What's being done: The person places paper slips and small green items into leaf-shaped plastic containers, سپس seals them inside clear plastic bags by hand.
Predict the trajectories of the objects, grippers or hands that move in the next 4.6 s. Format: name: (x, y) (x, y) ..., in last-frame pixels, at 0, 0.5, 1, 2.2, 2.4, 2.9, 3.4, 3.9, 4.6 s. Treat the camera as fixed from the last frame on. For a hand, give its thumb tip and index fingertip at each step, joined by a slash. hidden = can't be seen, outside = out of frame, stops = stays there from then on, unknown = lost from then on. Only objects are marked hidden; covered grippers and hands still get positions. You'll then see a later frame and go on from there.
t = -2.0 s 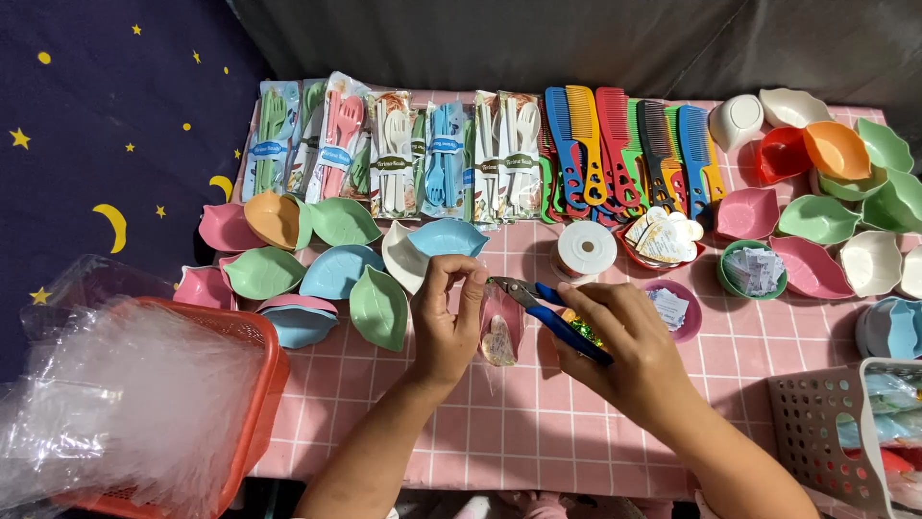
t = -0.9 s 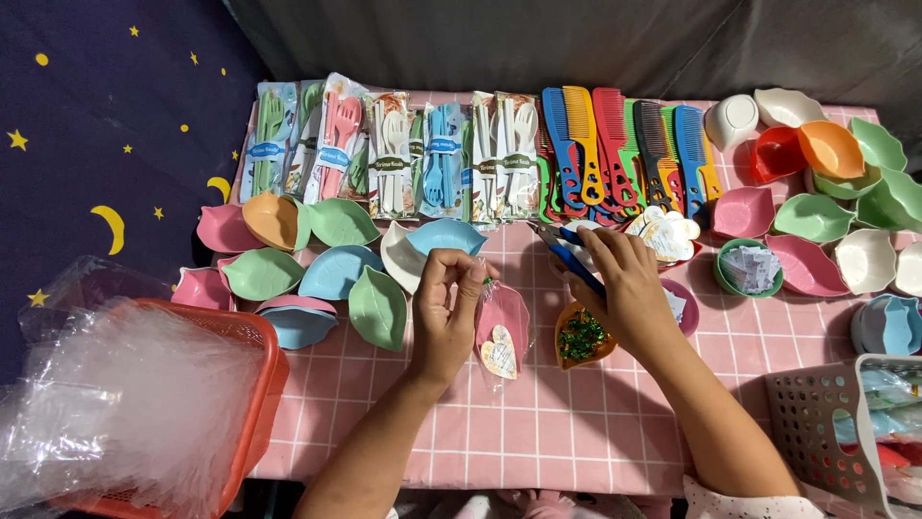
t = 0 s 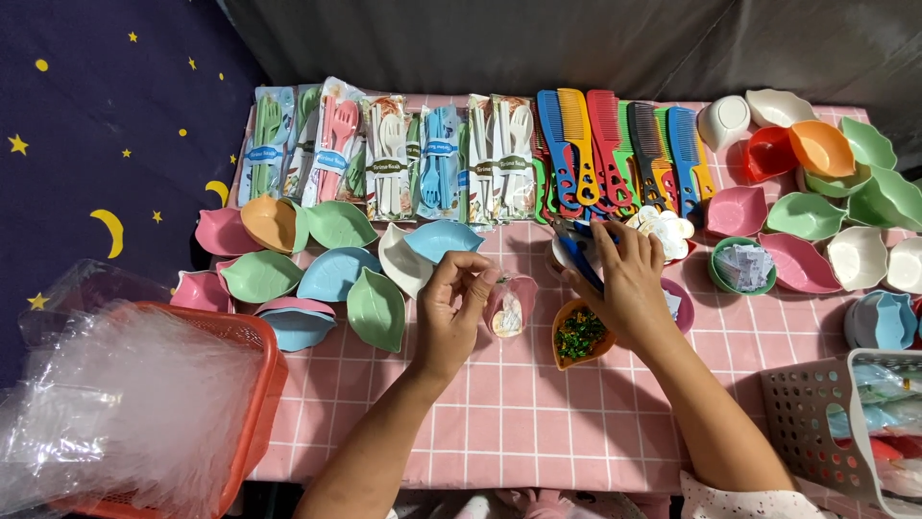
bagged pink leaf dish with heart tag: (509, 307) (512, 302) (513, 299) (519, 317) (509, 319) (495, 339) (499, 320) stops
left hand: (493, 269)/(491, 269) (494, 269)/(494, 269) (497, 275)/(493, 258) (494, 272)/(473, 251) (510, 293)/(482, 260) (509, 293)/(481, 264) (495, 283)/(489, 279) (507, 305)/(498, 272) (509, 295)/(513, 290)
right hand: (567, 275)/(594, 224) (520, 298)/(521, 272) (502, 288)/(497, 272) (508, 283)/(505, 255) (508, 285)/(501, 269) (508, 272)/(503, 272) (522, 259)/(519, 255) (522, 253)/(519, 255) (519, 248)/(517, 246)

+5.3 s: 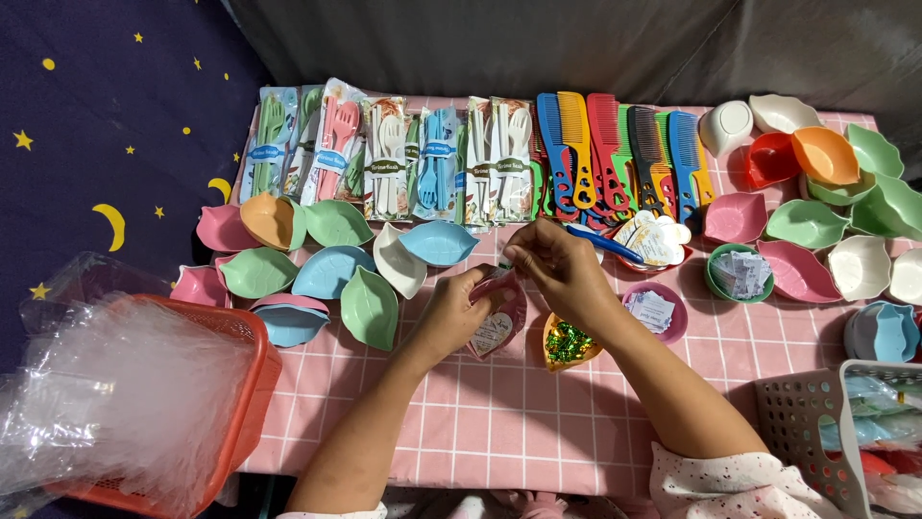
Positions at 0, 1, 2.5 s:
bagged pink leaf dish with heart tag: (496, 317) (487, 318) (495, 280)
left hand: (502, 293)/(508, 294) (499, 279)/(507, 274) (443, 244)/(442, 242)
right hand: (511, 250)/(509, 250) (497, 263)/(498, 263) (504, 313)/(516, 248)

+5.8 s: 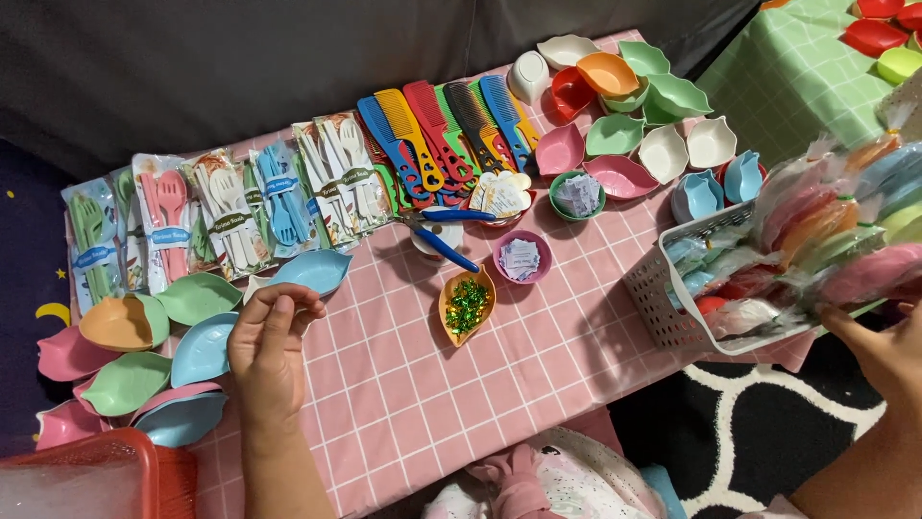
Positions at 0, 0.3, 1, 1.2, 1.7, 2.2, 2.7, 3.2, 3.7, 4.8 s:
bagged pink leaf dish with heart tag: (874, 274) (872, 272) (866, 267) (860, 264) (858, 277) (820, 250) (781, 223) (765, 213) (755, 209) (738, 233)
left hand: (284, 301)/(301, 296) (289, 299)/(308, 294) (293, 301)/(312, 297) (294, 302)/(311, 297) (293, 302)/(311, 296) (294, 302)/(311, 296) (296, 302)/(315, 295) (299, 301)/(318, 297) (297, 301)/(316, 297) outside

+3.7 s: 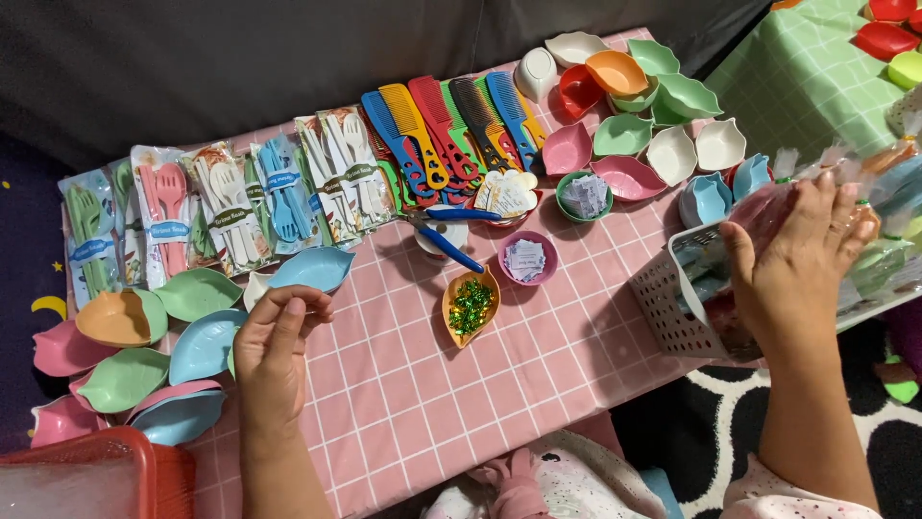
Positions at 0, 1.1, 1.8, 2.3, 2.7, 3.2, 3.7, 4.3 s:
bagged pink leaf dish with heart tag: (766, 215) (754, 233) stops
clear plastic bag: hidden hidden outside outside (416, 400) stops
orange leaf-shaped dish: (114, 317) (114, 317) (114, 317) (114, 317) (114, 317) (98, 317) (114, 278) (376, 268)
left hand: (297, 304)/(316, 299) outside outside outside (374, 352)/(366, 342) (136, 283)/(89, 306) (176, 281)/(91, 289) (376, 322)/(348, 253)
right hand: (728, 223)/(806, 180) (643, 343)/(647, 329) (578, 290)/(576, 288) (575, 286)/(574, 285) (578, 286)/(575, 287) (572, 284)/(570, 287) (565, 283)/(562, 281) (432, 246)/(426, 227)

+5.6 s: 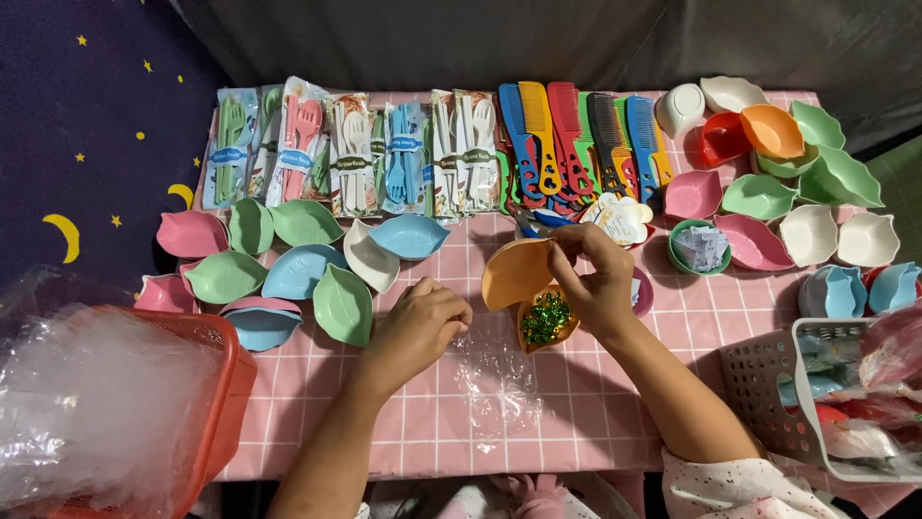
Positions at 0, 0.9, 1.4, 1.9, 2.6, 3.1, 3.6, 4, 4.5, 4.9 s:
clear plastic bag: (496, 382) (468, 322) (490, 310) (504, 290) (499, 284) (503, 279) (506, 287) stops
orange leaf-shaped dish: (517, 272) (512, 232) (533, 227) (522, 245) (520, 244) (518, 254) (522, 264) stops
left hand: (463, 327)/(459, 328) (476, 258)/(476, 258) (502, 233)/(511, 217) (516, 228)/(524, 216) (516, 237)/(533, 230) (518, 227)/(531, 235) (513, 240)/(534, 239) (510, 240)/(532, 237) (513, 241)/(533, 236) (505, 231)/(529, 235)
right hand: (551, 242)/(548, 236) (536, 196)/(527, 187) (561, 194)/(558, 201) (536, 198)/(532, 206) (542, 198)/(538, 205) (615, 165)/(610, 163) (706, 220)/(708, 222) (699, 220)/(715, 217) (723, 210)/(720, 213) (653, 182)/(657, 128)

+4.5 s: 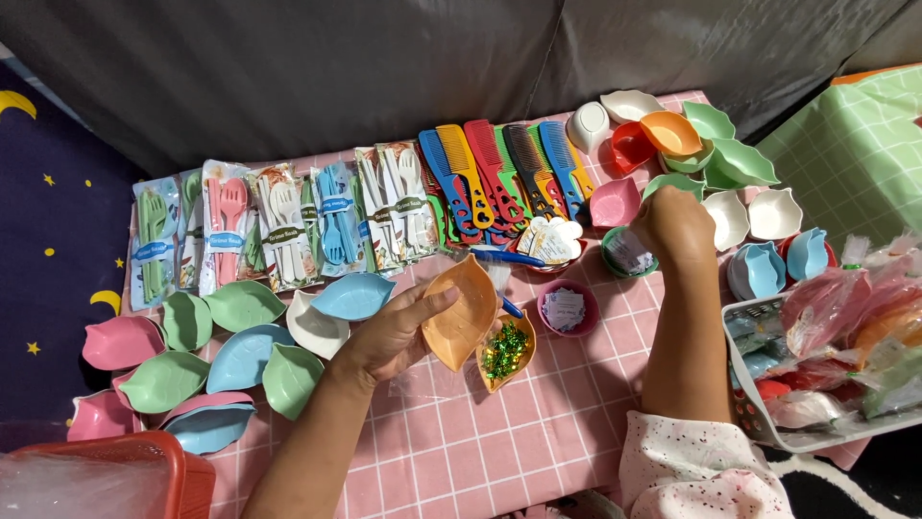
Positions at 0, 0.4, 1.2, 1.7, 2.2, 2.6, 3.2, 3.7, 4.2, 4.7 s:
clear plastic bag: (449, 339) (450, 341) (459, 336) (454, 322) (462, 308) (450, 301) (444, 293) (473, 344) (471, 324) (456, 308)
orange leaf-shaped dish: (458, 311) (464, 315) (472, 317) (461, 306) (466, 306) (455, 304) (446, 300) (469, 359) (471, 340) (458, 323)
small white paper slip: hidden (547, 191) (478, 290) (459, 299) (465, 305) (455, 304) (444, 303) (460, 358) (462, 338) (452, 322)
left hand: (452, 290)/(473, 278) (443, 281)/(469, 278) (447, 282)/(469, 287) (434, 264)/(471, 261) (442, 269)/(465, 268) (429, 255)/(452, 252) (403, 253)/(437, 239) (458, 296)/(490, 313) (449, 283)/(471, 275) (446, 278)/(452, 272)
right hand: (642, 218)/(642, 220) (564, 214)/(557, 165) (491, 273)/(477, 271) (473, 269)/(459, 256) (474, 259)/(465, 246) (483, 237)/(480, 197) (478, 251)/(482, 255) (479, 285)/(459, 273) (471, 275)/(454, 283) (472, 281)/(460, 275)

